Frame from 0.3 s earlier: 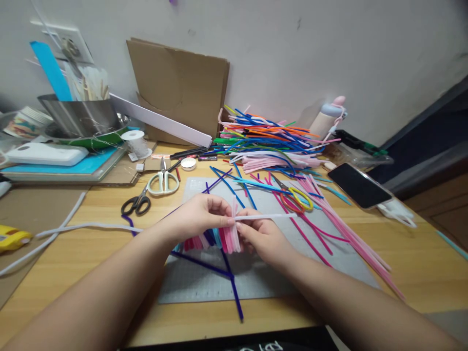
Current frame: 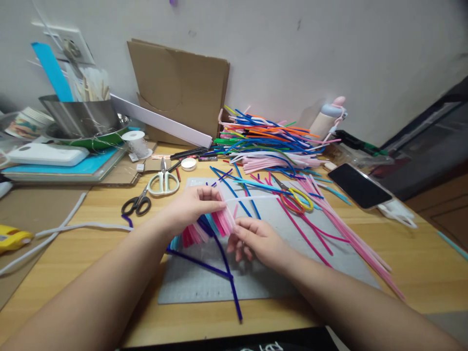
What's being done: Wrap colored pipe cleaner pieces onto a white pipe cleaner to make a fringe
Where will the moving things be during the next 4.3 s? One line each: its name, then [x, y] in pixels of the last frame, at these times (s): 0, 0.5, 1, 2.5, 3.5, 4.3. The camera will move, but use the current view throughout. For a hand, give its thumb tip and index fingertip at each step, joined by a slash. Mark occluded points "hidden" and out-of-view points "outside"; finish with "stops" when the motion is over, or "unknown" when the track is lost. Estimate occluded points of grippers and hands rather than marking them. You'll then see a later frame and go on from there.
white pipe cleaner with multicolored fringe: [204, 226] [205, 227] [206, 225] [210, 240] [218, 249] [219, 245]
left hand: [228, 206]/[224, 209] [230, 207]/[229, 209] [228, 201]/[224, 208] [234, 224]/[230, 232] [235, 233]/[234, 238] [237, 227]/[233, 234]
right hand: [231, 226]/[232, 237] [230, 227]/[234, 243] [235, 222]/[234, 237] [236, 226]/[236, 220] [238, 236]/[244, 242] [239, 229]/[244, 236]

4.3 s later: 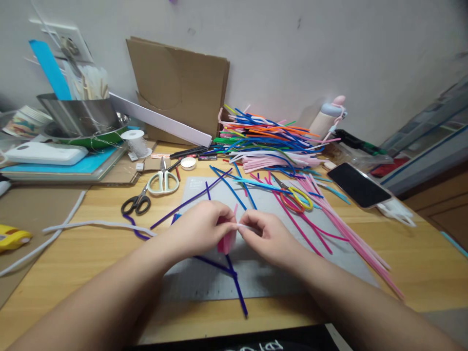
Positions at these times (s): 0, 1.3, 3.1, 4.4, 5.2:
white pipe cleaner with multicolored fringe: [219, 244] [219, 244] [206, 239] [197, 260] [203, 246]
scissors with yellow and orange handles: [290, 194] [290, 194] [309, 194] [271, 257] [269, 202]
left hand: [237, 226]/[233, 234] [237, 225]/[233, 233] [234, 220]/[230, 226] [233, 254]/[230, 257] [236, 234]/[233, 237]
right hand: [240, 228]/[244, 235] [236, 224]/[238, 227] [297, 196]/[291, 204] [259, 274]/[271, 262] [265, 196]/[268, 198]

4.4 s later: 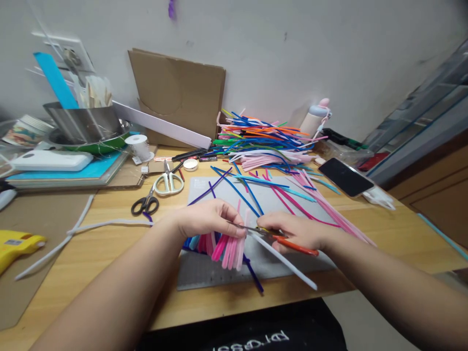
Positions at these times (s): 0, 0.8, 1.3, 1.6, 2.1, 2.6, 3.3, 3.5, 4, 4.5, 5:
white pipe cleaner with multicolored fringe: [214, 244] [216, 234] [220, 223] [227, 223] [227, 227] [225, 224] [227, 238] [224, 236] [228, 243] [227, 242] [223, 237]
scissors with yellow and orange handles: [277, 237] [270, 194] [276, 189] stops
left hand: [246, 236]/[243, 240] [245, 221]/[242, 224] [242, 204]/[238, 207] [246, 205]/[241, 210] [249, 208]/[243, 212] [246, 207]/[242, 212] [244, 221]/[238, 227] [247, 220]/[242, 228] [243, 227]/[241, 234] [246, 225]/[239, 232] [249, 221]/[240, 231]
right hand: [268, 253]/[277, 243] [266, 189]/[269, 192] [241, 202]/[242, 208] [245, 206]/[244, 208] [248, 212]/[250, 215] [246, 205]/[246, 208] [244, 224]/[246, 224] [245, 223]/[245, 222] [243, 224]/[246, 230] [245, 225]/[248, 228] [246, 222]/[250, 227]

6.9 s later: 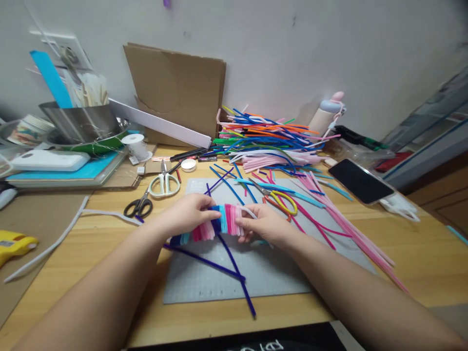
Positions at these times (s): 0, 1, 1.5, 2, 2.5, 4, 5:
white pipe cleaner with multicolored fringe: [211, 225] [212, 220] [196, 210] [187, 208] [190, 210] [212, 229] [211, 220]
dark purple pipe cleaner with kinked end: [190, 254] [190, 254] [179, 258] [210, 258] [352, 222] [250, 236] [246, 237]
left hand: [223, 214]/[216, 218] [226, 206]/[223, 210] [215, 191]/[217, 189] [203, 188]/[206, 183] [208, 191]/[210, 188] [230, 215]/[229, 217] [230, 212]/[229, 215]
right hand: [233, 222]/[235, 226] [257, 192]/[248, 193] [225, 278]/[209, 267] [254, 266]/[242, 271] [377, 156]/[373, 162] [230, 216]/[229, 223] [231, 215]/[236, 222]

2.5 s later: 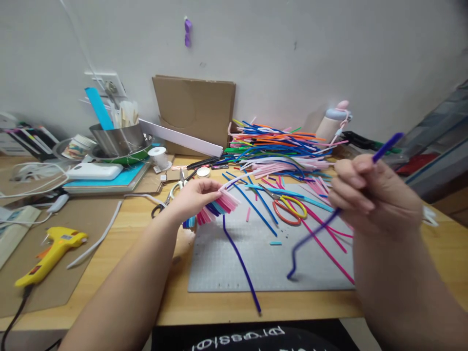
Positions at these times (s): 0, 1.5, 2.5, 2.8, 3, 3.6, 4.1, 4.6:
white pipe cleaner with multicolored fringe: [211, 210] [228, 227] [227, 219] [228, 219] [201, 220] [225, 214] [226, 216] [227, 218]
dark purple pipe cleaner with kinked end: [337, 213] [262, 232] [260, 233] [260, 233] [260, 234] [246, 215] [260, 229] [259, 230]
left hand: [226, 194]/[226, 192] [244, 215]/[243, 217] [244, 213]/[243, 215] [241, 216]/[244, 213] [241, 218]/[246, 211] [237, 208]/[240, 209] [242, 212]/[245, 212] [243, 214]/[245, 215]
right hand: [362, 165]/[359, 169] [244, 216]/[244, 223] [245, 215]/[250, 221] [246, 214]/[248, 219] [246, 214]/[248, 219] [247, 215]/[246, 215] [247, 214]/[246, 214] [245, 217]/[245, 216]

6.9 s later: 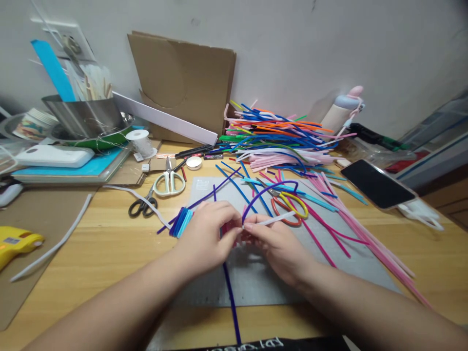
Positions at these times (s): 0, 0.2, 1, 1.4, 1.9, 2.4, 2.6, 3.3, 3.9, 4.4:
white pipe cleaner with multicolored fringe: [188, 224] [188, 223] [218, 230] [220, 242] [220, 242] [221, 243] [221, 244] [224, 245] [223, 237] [222, 245]
dark purple pipe cleaner with kinked end: [268, 186] [266, 185] [262, 178] [206, 142] [226, 163] [209, 160] [210, 157] [200, 163] [247, 289] [248, 291]
left hand: [239, 230]/[242, 235] [238, 230]/[241, 233] [236, 223]/[232, 223] [238, 223]/[235, 219] [240, 223]/[237, 220] [239, 219]/[234, 225] [239, 219]/[235, 225] [242, 218]/[240, 221] [240, 222]/[243, 226] [244, 227]/[241, 225]
right hand: [245, 224]/[246, 231] [246, 224]/[248, 233] [244, 233]/[240, 229] [240, 226]/[238, 225] [242, 226]/[240, 222] [240, 225]/[242, 222] [240, 224]/[241, 224] [243, 222]/[245, 224] [242, 220]/[242, 221] [241, 228]/[240, 229]

